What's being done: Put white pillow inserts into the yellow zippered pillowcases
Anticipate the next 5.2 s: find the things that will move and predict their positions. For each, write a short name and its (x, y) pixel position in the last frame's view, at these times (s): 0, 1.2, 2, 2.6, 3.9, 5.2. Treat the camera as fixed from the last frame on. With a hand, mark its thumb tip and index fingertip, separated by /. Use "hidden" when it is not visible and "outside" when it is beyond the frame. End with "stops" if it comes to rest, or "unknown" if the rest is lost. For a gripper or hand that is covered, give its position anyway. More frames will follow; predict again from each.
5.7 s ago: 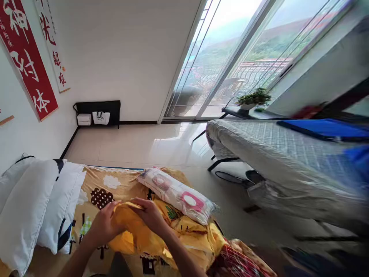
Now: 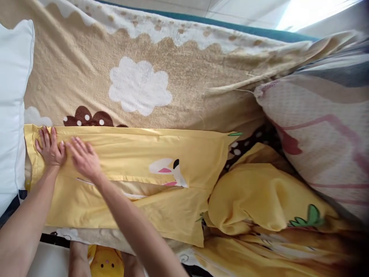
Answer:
yellow zippered pillowcase: (127, 183) (139, 200) (122, 182) (136, 230) (124, 253) hidden
left hand: (61, 141)/(51, 128) (52, 185)/(37, 172) (72, 211)/(67, 198) (136, 196)/(138, 191) (118, 212)/(123, 198) unknown
right hand: (72, 158)/(66, 144) (180, 197)/(188, 183) (152, 216)/(152, 205) (148, 202)/(141, 194) (137, 179)/(140, 159) unknown

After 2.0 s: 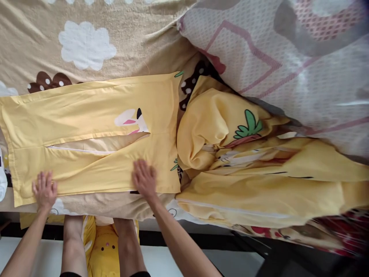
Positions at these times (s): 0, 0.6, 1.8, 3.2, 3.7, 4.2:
yellow zippered pillowcase: (92, 138) (83, 143) (63, 147) hidden hidden hidden
left hand: (56, 182)/(51, 171) (108, 151)/(111, 148) (95, 168)/(98, 157) unknown
right hand: (131, 173)/(129, 162) (120, 154)/(114, 150) (103, 132)/(105, 117) unknown

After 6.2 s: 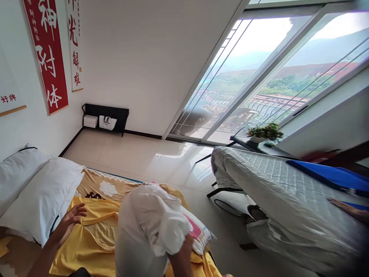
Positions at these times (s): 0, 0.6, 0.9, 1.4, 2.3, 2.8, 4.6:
yellow zippered pillowcase: (92, 239) (92, 239) hidden hidden (95, 216) (93, 217) (103, 212)
white pillow insert with navy corner: hidden hidden (141, 230) (135, 235) (138, 242) (133, 233) (138, 234)

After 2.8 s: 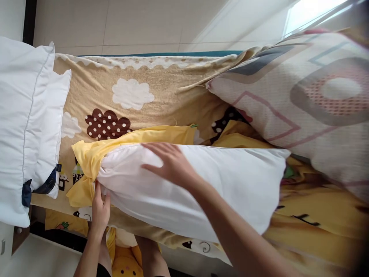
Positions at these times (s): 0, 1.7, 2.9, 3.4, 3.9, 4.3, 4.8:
yellow zippered pillowcase: (98, 158) (115, 149) hidden (99, 155) (105, 149) (106, 155) (102, 153)
white pillow insert with navy corner: (193, 191) (199, 176) (201, 176) (202, 174) (193, 175) (190, 181) (187, 179)
left hand: (104, 189)/(99, 179) (112, 161)/(113, 156) unknown
right hand: (140, 165)/(137, 148) (127, 152)/(121, 145) (121, 193)/(113, 189) (116, 201)/(109, 203) (150, 149)/(156, 147) (142, 164)/(144, 167) (144, 166)/(141, 169)

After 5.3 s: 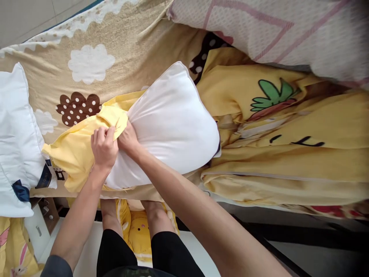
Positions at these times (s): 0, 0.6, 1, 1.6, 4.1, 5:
yellow zippered pillowcase: (84, 146) (85, 143) (87, 144) (79, 154) (107, 172) (110, 174)
white pillow insert with navy corner: (164, 129) (161, 128) (158, 125) (165, 127) (156, 270) (128, 252)
left hand: (109, 135)/(113, 133) (91, 181)/(87, 182) (128, 187)/(131, 195) (149, 199)/(155, 200) (105, 248)/(106, 226) (116, 235)/(106, 209)
right hand: (108, 130)/(103, 131) (122, 186)/(105, 182) (115, 177)/(110, 175) (98, 180)/(99, 186) unknown

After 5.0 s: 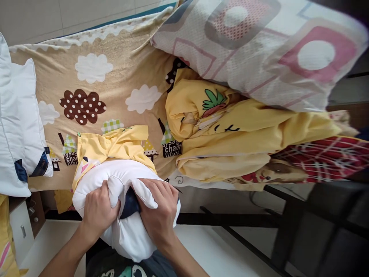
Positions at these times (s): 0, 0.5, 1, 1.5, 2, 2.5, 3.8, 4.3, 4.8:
yellow zippered pillowcase: (112, 146) (115, 144) (114, 143) (112, 144) (111, 145) (110, 146) (107, 143) (106, 143) (96, 140)
white pillow insert with navy corner: (126, 202) (120, 196) (114, 196) (114, 190) (112, 191) (108, 188) (115, 180) (109, 182) (103, 178)
left hand: (115, 195)/(105, 180) (101, 197)/(106, 185) (97, 161)/(95, 156) (69, 165)/(70, 164) (90, 159)/(92, 156) (79, 170)/(78, 167) (102, 165)/(106, 151) (111, 171)/(109, 158) (113, 177)/(120, 160)
right hand: (140, 185)/(134, 181) (96, 208)/(107, 176) (100, 194)/(98, 190) (105, 170)/(108, 169) (97, 170)/(101, 166) (93, 160)/(92, 153) unknown

